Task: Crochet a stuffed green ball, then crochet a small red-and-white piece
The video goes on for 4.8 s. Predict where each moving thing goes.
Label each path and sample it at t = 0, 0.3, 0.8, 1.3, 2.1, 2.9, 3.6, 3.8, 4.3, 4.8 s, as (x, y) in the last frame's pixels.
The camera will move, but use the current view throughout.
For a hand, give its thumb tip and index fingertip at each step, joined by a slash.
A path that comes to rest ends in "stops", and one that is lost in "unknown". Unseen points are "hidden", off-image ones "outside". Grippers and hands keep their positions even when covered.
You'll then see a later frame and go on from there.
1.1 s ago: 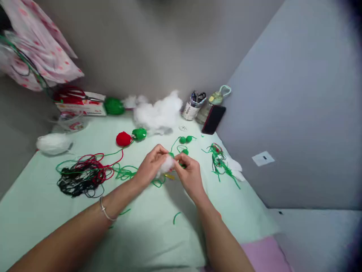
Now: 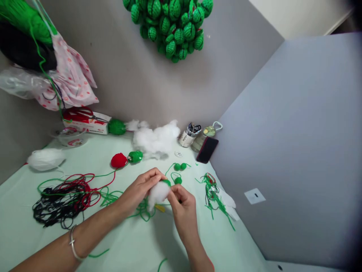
small wad of white stuffing: (158, 193) (162, 200) (162, 197) (159, 196) (159, 197) (155, 200) (158, 200) (163, 200) (158, 199) (166, 199)
left hand: (164, 175)/(165, 182) (167, 185)/(161, 183) (164, 185)/(165, 183) (163, 187)/(163, 183) (166, 184)/(160, 183) (165, 186)/(160, 185) (164, 186)/(160, 183) (165, 186)/(164, 185) (166, 189)/(160, 186) (169, 182)/(164, 185)
right hand: (167, 189)/(167, 199) (167, 191)/(169, 202) (166, 190)/(169, 202) (161, 195)/(165, 206) (166, 189)/(165, 196) (162, 195)/(164, 204) (164, 193)/(164, 204) (166, 189)/(168, 202) (164, 196)/(163, 209) (170, 192)/(174, 206)

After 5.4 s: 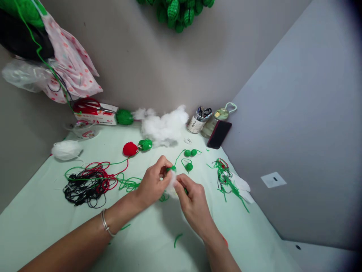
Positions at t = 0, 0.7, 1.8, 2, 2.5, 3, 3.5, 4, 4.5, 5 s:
small wad of white stuffing: (171, 181) (172, 188) (169, 184) (171, 182) (177, 184) (174, 180) (171, 184) (181, 175) (176, 176) (176, 181)
left hand: (174, 174)/(170, 171) (179, 175)/(170, 170) (175, 175)/(168, 172) (175, 173)/(169, 171) (181, 177)/(172, 173) (178, 172)/(172, 171) (177, 176)/(170, 172) (179, 169)/(178, 166) (177, 171)/(177, 165) (177, 169)/(181, 166)
right hand: (175, 181)/(178, 194) (177, 183)/(176, 194) (172, 183)/(172, 192) (175, 179)/(176, 185) (180, 177)/(181, 191) (177, 177)/(177, 188) (173, 185)/(177, 195) (182, 174)/(181, 180) (178, 176)/(177, 186) (178, 175)/(181, 186)

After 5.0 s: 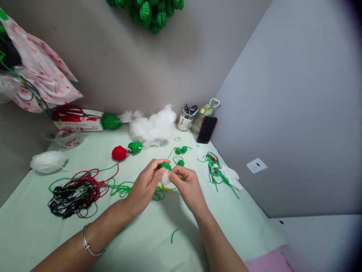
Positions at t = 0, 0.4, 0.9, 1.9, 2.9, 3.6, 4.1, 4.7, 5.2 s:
green crochet ball in progress: (165, 167) (160, 171) (161, 169) (162, 167) (166, 169) (158, 165) (161, 168) (167, 169) (160, 169)
small wad of white stuffing: (166, 178) (163, 178) (160, 178) (163, 176) (165, 179) (157, 173) (160, 176) (164, 177) (157, 178)
left hand: (165, 167)/(170, 163) (162, 173)/(166, 171) (163, 169)/(164, 168) (166, 167)/(165, 166) (169, 169)/(166, 170) (162, 164)/(157, 164) (164, 167)/(159, 168) (168, 167)/(165, 172) (165, 169)/(157, 170)
right hand: (167, 172)/(172, 182) (163, 180)/(166, 190) (162, 177)/(166, 188) (166, 173)/(166, 182) (168, 174)/(173, 184) (170, 171)/(171, 178) (165, 173)/(165, 178) (168, 173)/(173, 181) (161, 178)/(160, 187)

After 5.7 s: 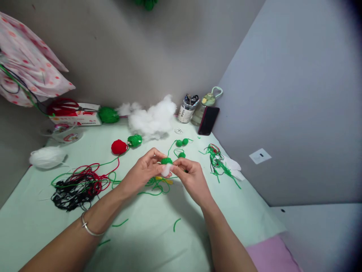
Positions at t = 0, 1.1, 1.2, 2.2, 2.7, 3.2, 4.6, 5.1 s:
green crochet ball in progress: (166, 161) (160, 162) (160, 161) (166, 163) (162, 162) (164, 159) (164, 158) (155, 163)
small wad of white stuffing: (166, 169) (158, 170) (158, 168) (165, 170) (160, 170) (166, 166) (166, 165) (156, 171)
left hand: (169, 165)/(165, 161) (164, 162)/(159, 162) (162, 160)/(158, 161) (170, 165)/(166, 165) (167, 162)/(161, 162) (166, 162)/(166, 155) (165, 163)/(168, 153) (160, 165)/(161, 161)
right hand: (169, 165)/(171, 174) (162, 170)/(160, 179) (165, 167)/(165, 174) (169, 164)/(172, 175) (163, 168)/(163, 177) (167, 163)/(168, 173) (167, 162)/(170, 171) (156, 170)/(156, 179)

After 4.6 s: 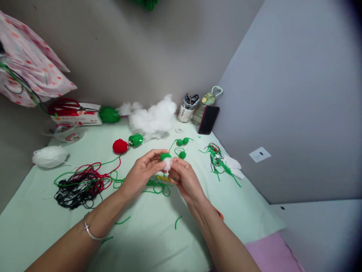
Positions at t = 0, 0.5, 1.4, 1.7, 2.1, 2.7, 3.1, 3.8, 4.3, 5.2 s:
green crochet ball in progress: (166, 157) (156, 162) (141, 166) (140, 166) (145, 168) (147, 169) (148, 170) (147, 166) (145, 168) (151, 169)
small wad of white stuffing: (167, 164) (157, 170) (142, 172) (140, 172) (146, 175) (148, 175) (147, 177) (147, 173) (142, 173) (149, 175)
yellow crochet hook: (163, 178) (163, 178) (166, 169) (161, 187) (160, 188) (164, 185) (149, 185) (170, 167) (170, 172) (171, 179)
left hand: (167, 162)/(169, 152) (162, 164)/(162, 160) (145, 167)/(149, 164) (144, 166)/(147, 166) (147, 169)/(153, 164) (150, 170)/(154, 169) (149, 172)/(153, 172) (149, 166)/(155, 162) (147, 165)/(151, 170) (152, 168)/(153, 164)
right hand: (169, 161)/(172, 170) (157, 169)/(158, 178) (169, 175)/(167, 178) (159, 175)/(151, 177) (150, 175)/(145, 189) (152, 173)/(152, 184) (148, 189)/(151, 199) (161, 165)/(160, 166) (168, 169)/(167, 172) (154, 175)/(155, 180)

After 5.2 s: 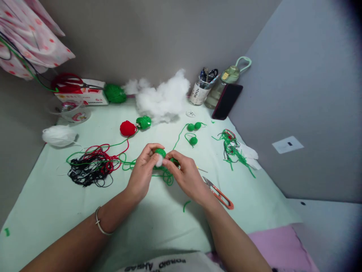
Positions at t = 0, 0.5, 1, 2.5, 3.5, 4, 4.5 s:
small wad of white stuffing: (159, 160) (167, 161) (162, 165) (161, 163) (162, 160) (163, 158) hidden
left hand: (161, 153)/(163, 149) (169, 155)/(168, 152) (164, 156)/(161, 155) (166, 157)/(157, 156) (162, 155)/(156, 154) (167, 156)/(159, 153) (164, 156)/(157, 157)
right hand: (163, 160)/(165, 165) (169, 157)/(175, 166) (165, 165)/(168, 171) (165, 163)/(166, 174) (161, 164)/(161, 173) (166, 156)/(167, 170) (161, 164)/(164, 174)

